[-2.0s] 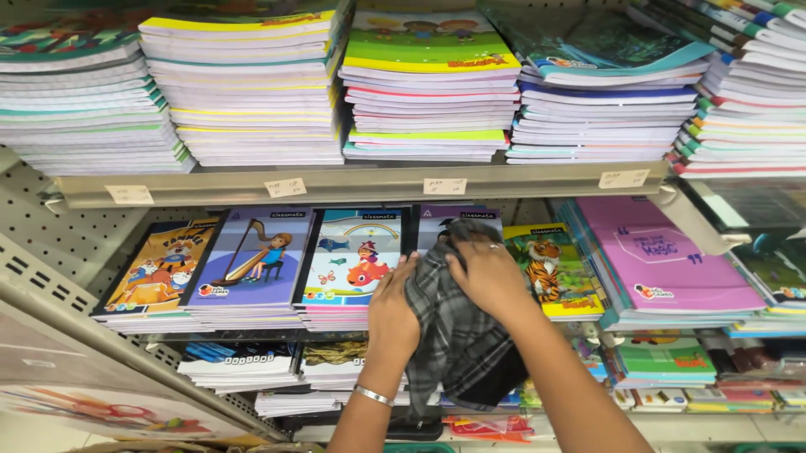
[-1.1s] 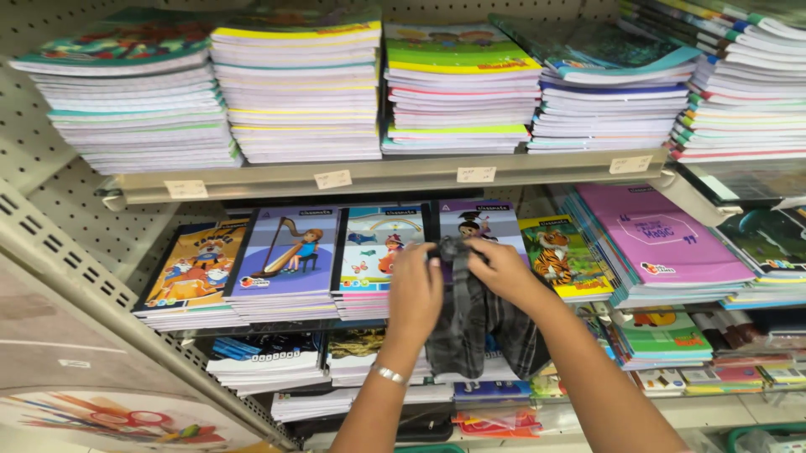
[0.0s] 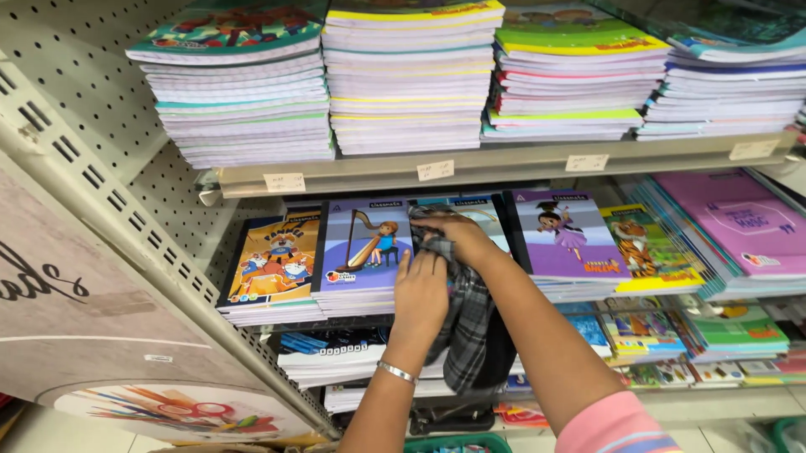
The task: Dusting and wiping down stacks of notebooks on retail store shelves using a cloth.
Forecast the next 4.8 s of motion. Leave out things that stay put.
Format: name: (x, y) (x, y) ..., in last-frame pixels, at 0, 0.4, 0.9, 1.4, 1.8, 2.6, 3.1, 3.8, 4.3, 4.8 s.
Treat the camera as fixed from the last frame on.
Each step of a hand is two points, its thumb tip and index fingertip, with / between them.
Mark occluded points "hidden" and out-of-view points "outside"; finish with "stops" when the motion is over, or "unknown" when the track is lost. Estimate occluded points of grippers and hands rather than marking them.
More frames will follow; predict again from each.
grey and black plaid cloth: (470, 315) (467, 336) (471, 345) (437, 304) (428, 299) (412, 281) (406, 301) (322, 319) (315, 297) (326, 339)
left hand: (439, 274)/(440, 262) (434, 263)/(434, 255) (433, 254)/(432, 251) (360, 245)/(346, 222) (369, 261)/(357, 232) (359, 261)/(321, 229) (356, 270)/(317, 225) (296, 306)/(290, 289) (299, 308)/(300, 307) (296, 310)/(300, 307)
right hand: (432, 242)/(413, 221) (439, 258)/(445, 239) (462, 267)/(464, 250) (423, 205)/(426, 185) (377, 216)/(380, 193) (370, 198)/(361, 186) (361, 232)/(341, 212) (296, 248)/(302, 209) (272, 238)/(266, 217) (286, 270)/(278, 254)

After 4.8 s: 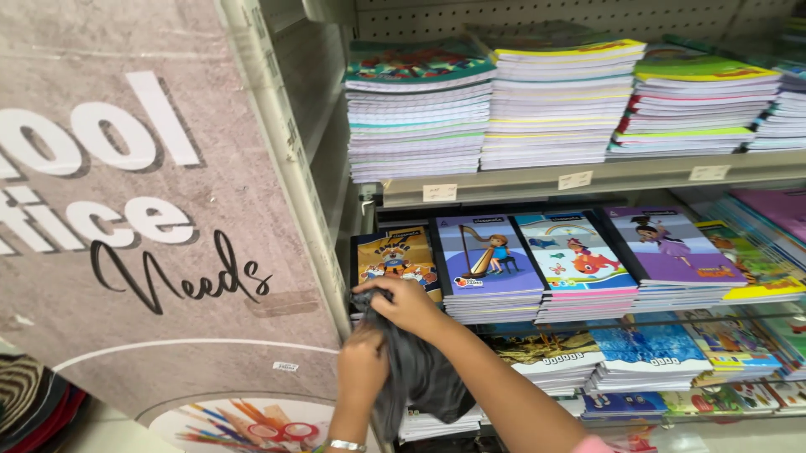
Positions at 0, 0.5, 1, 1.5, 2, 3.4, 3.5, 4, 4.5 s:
grey and black plaid cloth: (413, 367) (460, 288) (522, 270) (594, 256) (682, 294) outside outside outside outside
left hand: (377, 342)/(381, 338) (425, 201)/(434, 169) (431, 200)/(438, 166) (548, 218)/(555, 174) (735, 223)/(743, 180) outside outside outside outside
right hand: (377, 299)/(366, 285) (444, 196)/(462, 158) (621, 168)/(673, 147) (642, 204)/(698, 175) (784, 236)/outside outside outside outside outside

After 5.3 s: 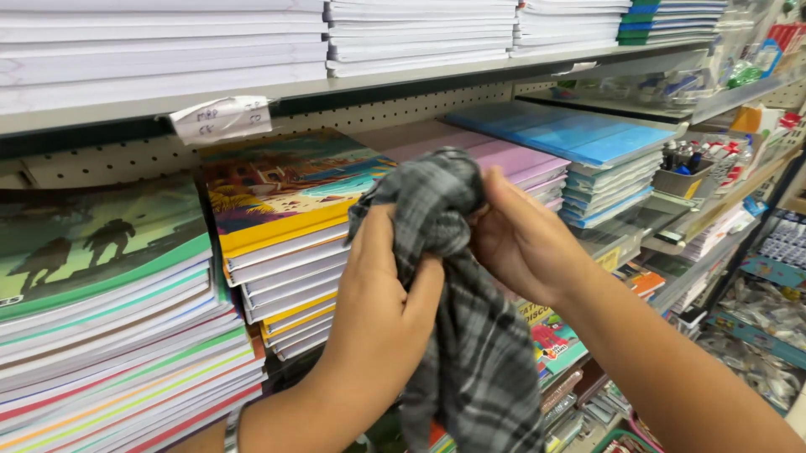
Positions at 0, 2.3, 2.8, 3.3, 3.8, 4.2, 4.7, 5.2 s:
grey and black plaid cloth: (463, 296) (549, 216) (600, 268) (699, 261) (657, 130) (613, 188) (619, 183) (538, 218)
right hand: (490, 179)/(443, 182) (515, 272)/(489, 283) (578, 255)/(554, 262) (686, 213)/(666, 213) (685, 63)/(684, 52) (541, 80)/(533, 74) (603, 71)/(595, 76) (464, 81)/(453, 79)

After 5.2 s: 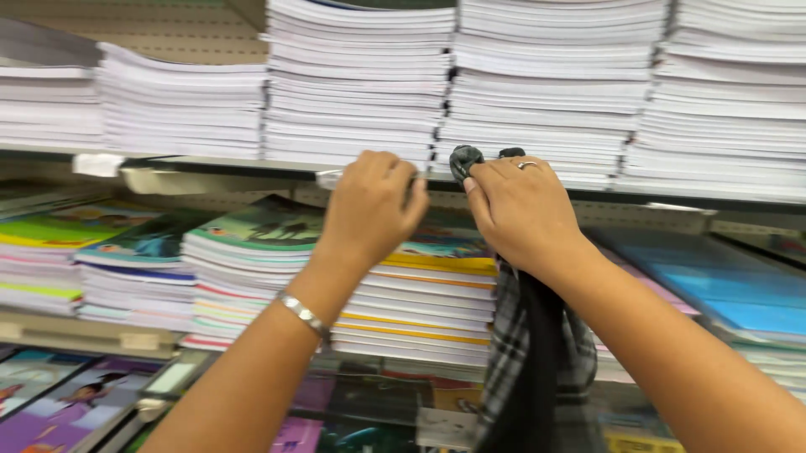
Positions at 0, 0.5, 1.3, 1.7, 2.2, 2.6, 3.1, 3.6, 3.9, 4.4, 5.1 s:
grey and black plaid cloth: (535, 340) (359, 325) (276, 320) (247, 287) (237, 265) (558, 165) (255, 140) (203, 171) (97, 167) (148, 204) (155, 195)
left hand: (422, 186)/(413, 177) (213, 166)/(212, 157) (196, 182)/(204, 152) (262, 259)/(269, 216) (230, 151)/(258, 139) (278, 177)/(280, 159) (188, 162)/(174, 135) (41, 164)/(39, 156) (21, 167)/(21, 148) (25, 173)/(26, 154) (40, 162)/(44, 146)
right hand: (470, 183)/(474, 180) (279, 170)/(293, 171) (229, 141)/(246, 149) (303, 88)/(300, 81) (250, 247)/(276, 146) (519, 142)/(513, 121) (217, 155)/(220, 129) (127, 157)/(151, 154) (40, 141)/(57, 138) (102, 141)/(131, 140) (100, 128)/(161, 140)

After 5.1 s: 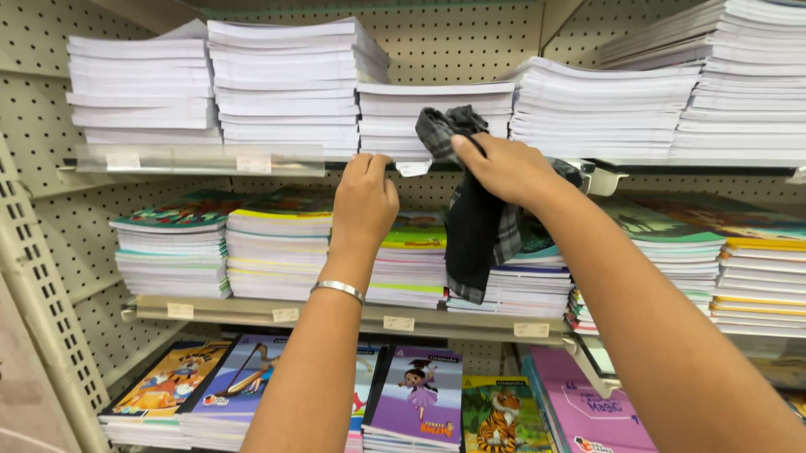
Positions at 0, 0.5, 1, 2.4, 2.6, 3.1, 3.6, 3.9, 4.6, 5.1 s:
grey and black plaid cloth: (481, 208) (420, 212) (398, 196) (297, 202) (370, 237) (456, 350) outside outside (579, 391) (474, 340)
left hand: (382, 178)/(388, 163) (323, 173)/(327, 136) (275, 144)/(293, 135) (144, 120)/(141, 127) (178, 134)/(154, 116) (354, 294)/(354, 286) outside/(400, 428) outside (411, 340)/(414, 320) (349, 310)/(350, 304)
right hand: (455, 144)/(470, 153) (385, 143)/(410, 154) (371, 122)/(385, 112) (277, 182)/(268, 141) (354, 188)/(362, 157) (464, 320)/(468, 282) outside outside (580, 383)/(586, 370) (474, 341)/(490, 334)

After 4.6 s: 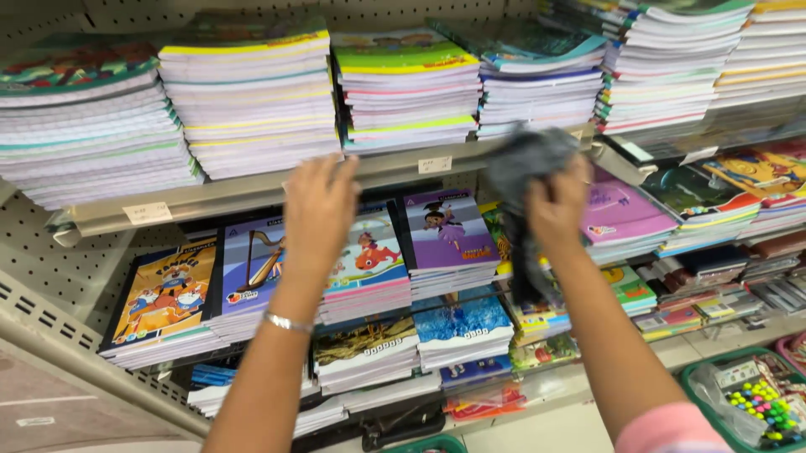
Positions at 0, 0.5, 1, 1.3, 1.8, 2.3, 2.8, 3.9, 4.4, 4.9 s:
grey and black plaid cloth: (526, 195) (420, 178) (496, 163) (407, 181) (234, 205) (307, 192) (476, 380) (538, 400) (435, 279) (446, 285)
left hand: (357, 193)/(354, 170) (271, 183)/(271, 176) (153, 217)/(153, 207) (146, 218)/(142, 207) (132, 219)/(124, 210) (129, 219)/(127, 211) (333, 344)/(329, 345) (487, 384)/(487, 367) (433, 314)/(431, 312) (438, 317)/(437, 313)
right hand: (528, 187)/(531, 175) (421, 179)/(435, 167) (462, 142)/(491, 148) (348, 168)/(387, 170) (177, 217)/(204, 205) (312, 203)/(306, 190) (496, 356)/(507, 335) (577, 363)/(565, 357) (426, 250)/(447, 245) (427, 275)/(440, 263)

